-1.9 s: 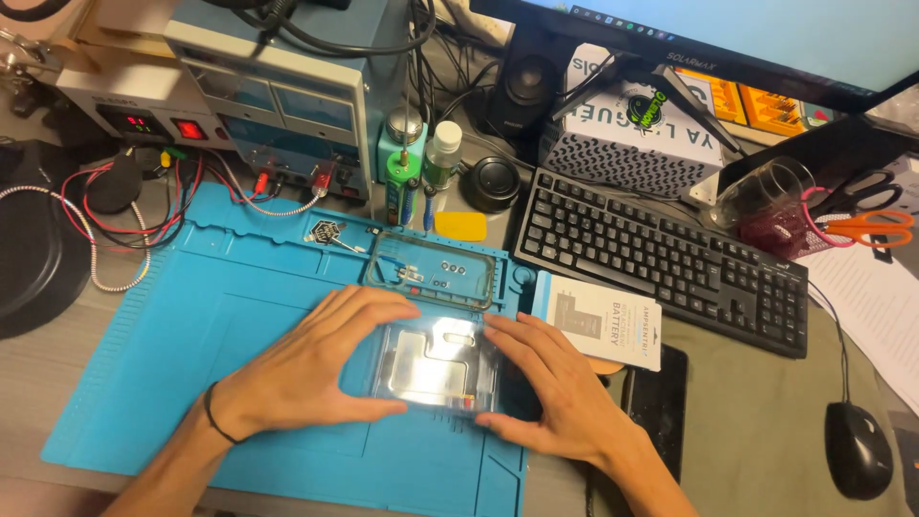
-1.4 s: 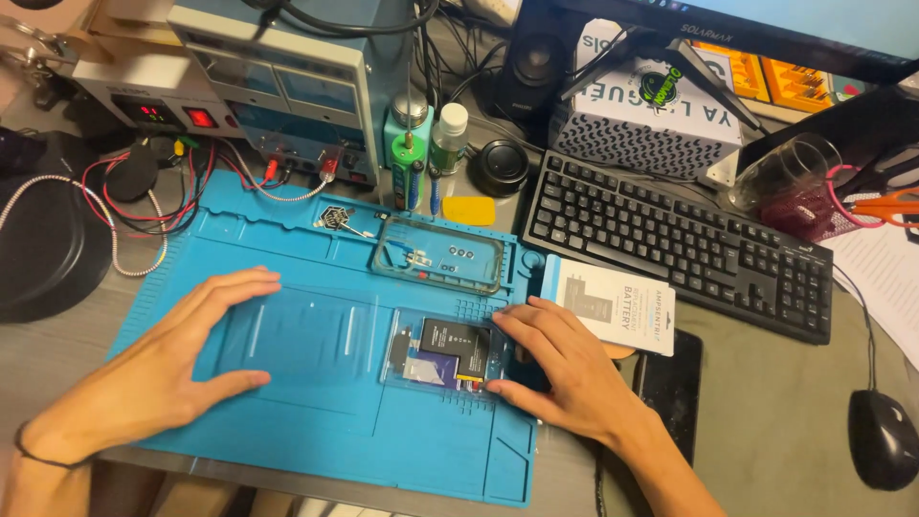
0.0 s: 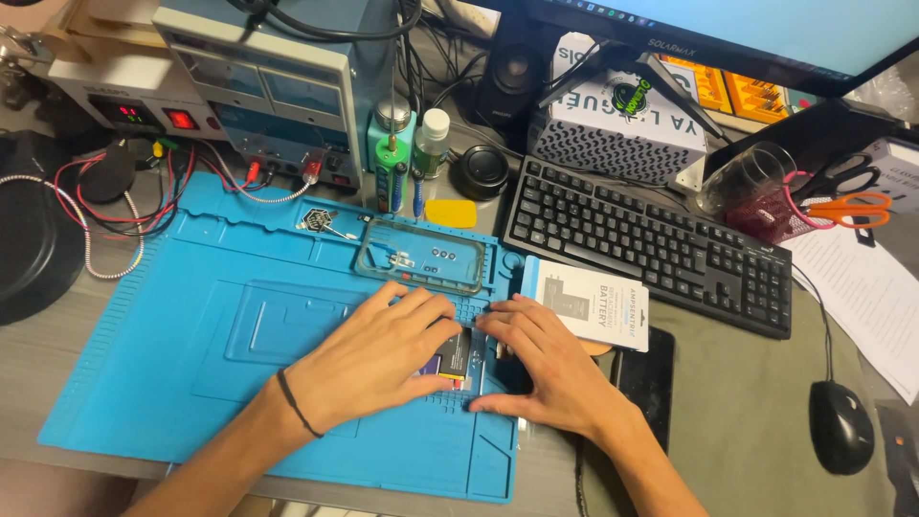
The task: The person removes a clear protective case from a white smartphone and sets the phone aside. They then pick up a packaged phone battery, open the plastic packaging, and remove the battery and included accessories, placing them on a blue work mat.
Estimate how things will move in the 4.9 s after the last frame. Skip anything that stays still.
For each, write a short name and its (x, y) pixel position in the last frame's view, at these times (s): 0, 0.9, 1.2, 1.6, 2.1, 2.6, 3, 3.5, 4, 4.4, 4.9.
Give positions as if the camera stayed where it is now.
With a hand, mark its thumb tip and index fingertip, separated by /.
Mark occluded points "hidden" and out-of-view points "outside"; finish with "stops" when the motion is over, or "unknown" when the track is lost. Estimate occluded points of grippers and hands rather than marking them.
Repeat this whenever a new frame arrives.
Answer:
clear plastic packaging tray: (457, 359) (458, 369) (458, 370) (463, 371) (463, 368) (464, 368) (461, 367) (454, 380) (443, 383) (418, 375) (427, 365)
left hand: (451, 388)/(453, 337) (470, 434)/(455, 341) (457, 434)/(459, 338) (469, 435)/(458, 333) (470, 415)/(454, 340) (475, 408)/(456, 342) (483, 405)/(460, 342) (482, 386)/(460, 341) (479, 369)/(461, 346) (446, 350)/(443, 348) (452, 320)/(461, 328)
right hand: (470, 416)/(476, 327) (467, 423)/(497, 360) (466, 424)/(499, 360) (469, 425)/(497, 361) (468, 422)/(495, 357) (468, 423)/(495, 361) (468, 422)/(495, 361) (468, 422)/(496, 361) (465, 420)/(491, 361) (463, 420)/(483, 352) (472, 409)/(490, 343)

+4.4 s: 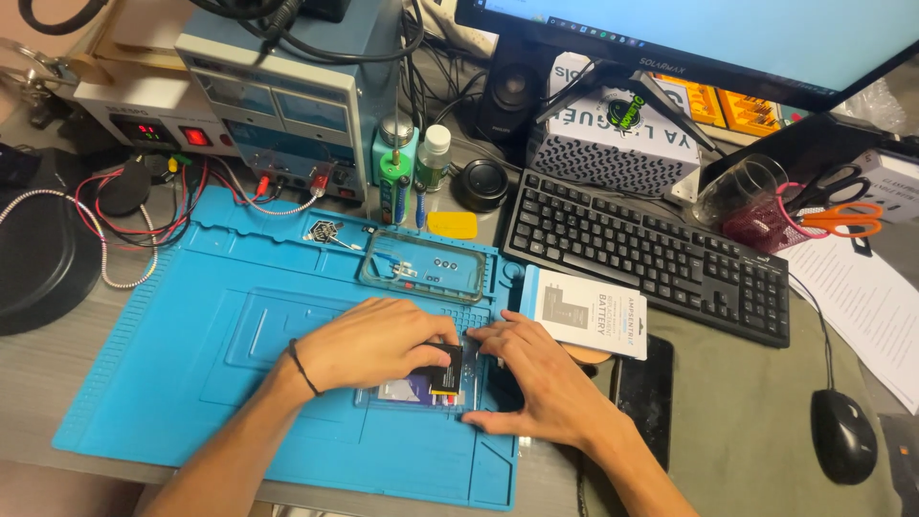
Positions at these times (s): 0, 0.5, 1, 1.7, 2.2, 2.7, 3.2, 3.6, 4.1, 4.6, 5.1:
clear plastic packaging tray: (419, 382) (428, 372) (422, 363) (426, 354) (425, 355) (423, 356) (442, 351) (432, 348) (434, 340) (436, 338) (473, 291)
black L-shaped phone battery: (442, 365) (450, 354) (449, 317) (424, 286) (419, 287) (418, 293) (398, 340) (403, 445) (433, 440) (422, 432) (422, 432)
purple and white adhesive sheet: (406, 389) (406, 389) (406, 389) (406, 389) (406, 389) (406, 389) (406, 389) (406, 389) (406, 389) (406, 389) (424, 353)
left hand: (447, 357)/(444, 356) (452, 328)/(462, 337) (450, 287)/(467, 295) (426, 261)/(438, 262) (422, 260)/(432, 261) (423, 265)/(434, 264) (421, 342)/(428, 315) (421, 499)/(414, 426) (439, 459)/(440, 417) (428, 435)/(429, 388) (415, 362)/(401, 315)
right hand: (464, 426)/(483, 359) (472, 415)/(490, 350) (469, 409)/(482, 343) (474, 407)/(492, 343) (479, 397)/(492, 349) (473, 409)/(488, 354) (481, 406)/(495, 348) (485, 402)/(497, 348) (488, 391)/(502, 342) (498, 385)/(513, 340) (500, 347)/(532, 314)

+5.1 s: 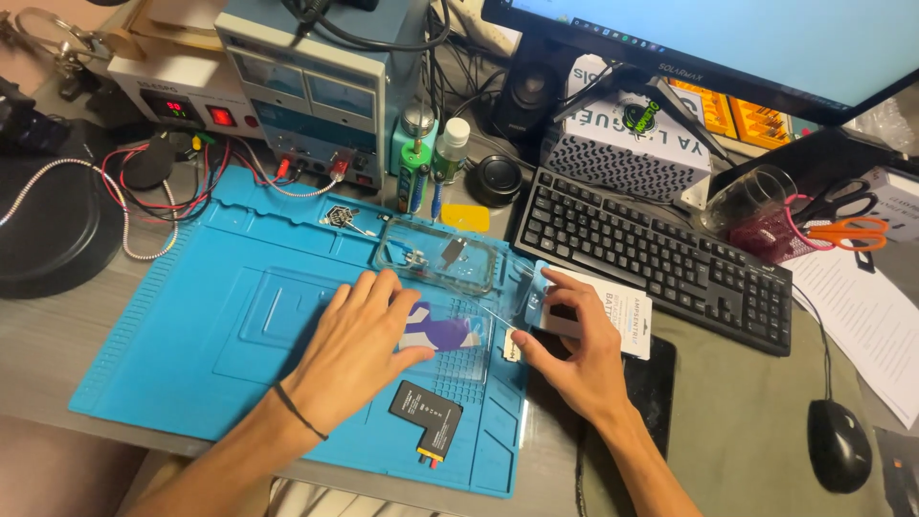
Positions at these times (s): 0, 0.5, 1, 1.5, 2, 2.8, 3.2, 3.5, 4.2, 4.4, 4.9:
clear plastic packaging tray: (485, 280) (484, 277) (486, 276) (484, 276) (486, 274) (480, 277) (467, 301) (465, 308) (462, 310) (462, 308) (441, 351)
purple and white adhesive sheet: (441, 332) (437, 328) (445, 352) (433, 343) (426, 337) stops
small black adhesive strip: (454, 250) (454, 250) (454, 250) (454, 250) (454, 250) (454, 250) (429, 274) (424, 279) (419, 281) (422, 272) (382, 307)
left hand: (423, 348)/(412, 301) (422, 349)/(424, 304) (422, 342)/(447, 329) (412, 326)/(428, 320) (401, 307)/(423, 313) (413, 312)/(425, 318) (400, 280)/(425, 281) (422, 294)/(421, 280) (409, 283)/(409, 269) (402, 268)/(424, 252) (386, 271)/(435, 278)
right hand: (510, 335)/(542, 306) (509, 333)/(542, 302) (511, 331)/(545, 302) (509, 331)/(543, 302) (512, 332)/(545, 301) (515, 343)/(542, 308) (503, 359)/(540, 321) (499, 364)/(538, 327) (493, 363)/(532, 333) (500, 349)/(531, 328) (479, 403)/(480, 396)

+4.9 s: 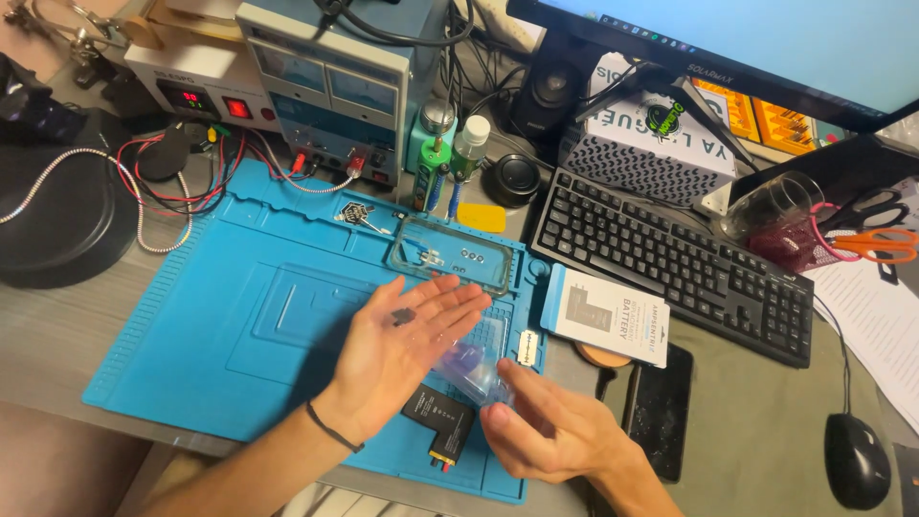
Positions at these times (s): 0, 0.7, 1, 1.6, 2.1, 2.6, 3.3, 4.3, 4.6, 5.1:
clear plastic packaging tray: (462, 362) (463, 363) (571, 261) (485, 324) (461, 324) stops
small black adhesive strip: (404, 316) (422, 331) (398, 318) (433, 346) (469, 366) (479, 356) (493, 343) (490, 351) (490, 356) (520, 340)
left hand: (404, 276)/(453, 283) (407, 286)/(456, 279) (378, 272)/(429, 258) (417, 297)/(462, 269) (452, 316)/(501, 294) (506, 358)/(508, 354) (471, 337)/(476, 332) (479, 358)/(483, 356) (481, 359)/(472, 365) (470, 326)/(455, 345)
right hand: (496, 413)/(498, 407) (484, 399)/(492, 410) (573, 331)/(594, 306) (497, 366)/(492, 351) (470, 385)/(471, 378) (498, 371)/(500, 375) (514, 352)/(503, 331) (508, 363)/(500, 351) (501, 369)/(493, 359) (527, 353)/(527, 353)

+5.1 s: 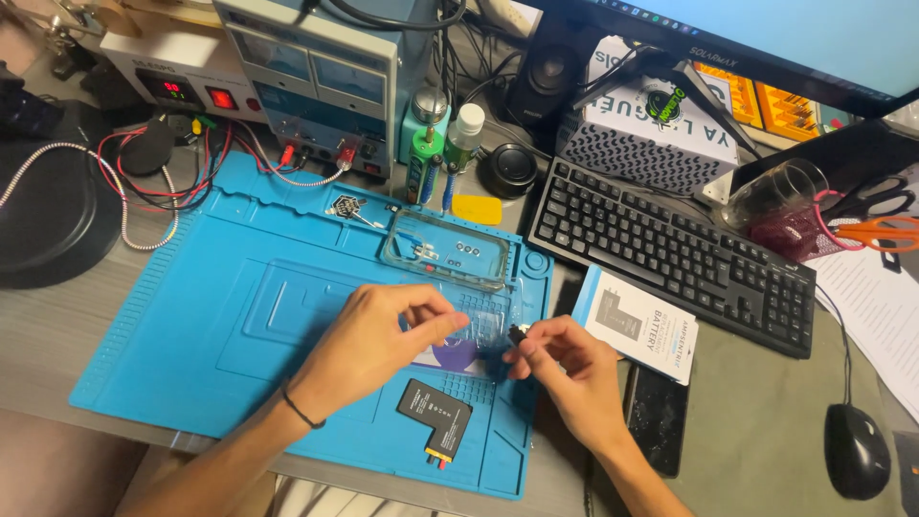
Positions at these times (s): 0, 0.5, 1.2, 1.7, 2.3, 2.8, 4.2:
clear plastic packaging tray: (459, 325) (459, 325) (447, 319) (443, 326) (434, 338) (423, 341) (425, 338)
small black adhesive strip: (517, 335) (495, 353) (398, 297) (402, 296) (286, 206) (355, 274) (297, 242)
left hand: (466, 320)/(451, 339) (488, 359)/(486, 367) (392, 296)/(383, 305) (399, 295)/(390, 306) (276, 207)/(276, 217) (346, 273)/(345, 280) (283, 241)/(280, 248)
right hand: (524, 346)/(524, 346) (503, 363)/(502, 368) (482, 368)/(493, 303) (473, 378)/(492, 341) (460, 389)/(476, 339) (455, 393)/(463, 335) (460, 392)/(475, 327)

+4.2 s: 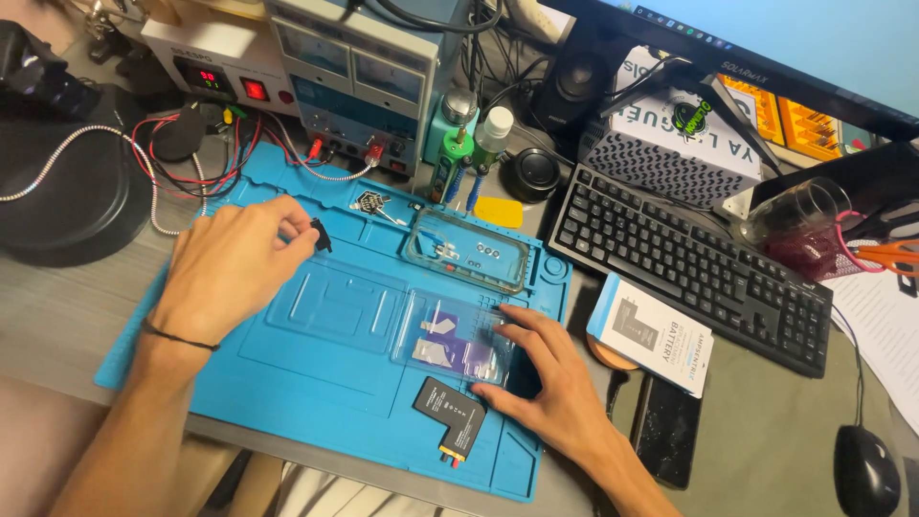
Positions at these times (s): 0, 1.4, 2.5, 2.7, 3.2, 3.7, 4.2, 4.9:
clear plastic packaging lid: (336, 306) (350, 326) (448, 335) stops
small black adhesive strip: (322, 236) (372, 231) (420, 259) (421, 261) (433, 275) (445, 289) stops
left hand: (308, 233)/(304, 240) (364, 236)/(358, 235) (412, 263)/(408, 263) (415, 270)/(410, 268) (428, 280)/(424, 281) (440, 299)/(434, 290) stops
right hand: (476, 392)/(493, 328) (473, 408)/(507, 310) (479, 390)/(498, 339) (493, 383)/(494, 336) (491, 390)/(499, 318) (490, 391)/(500, 320) (488, 390)/(501, 342) (488, 392)/(504, 319)

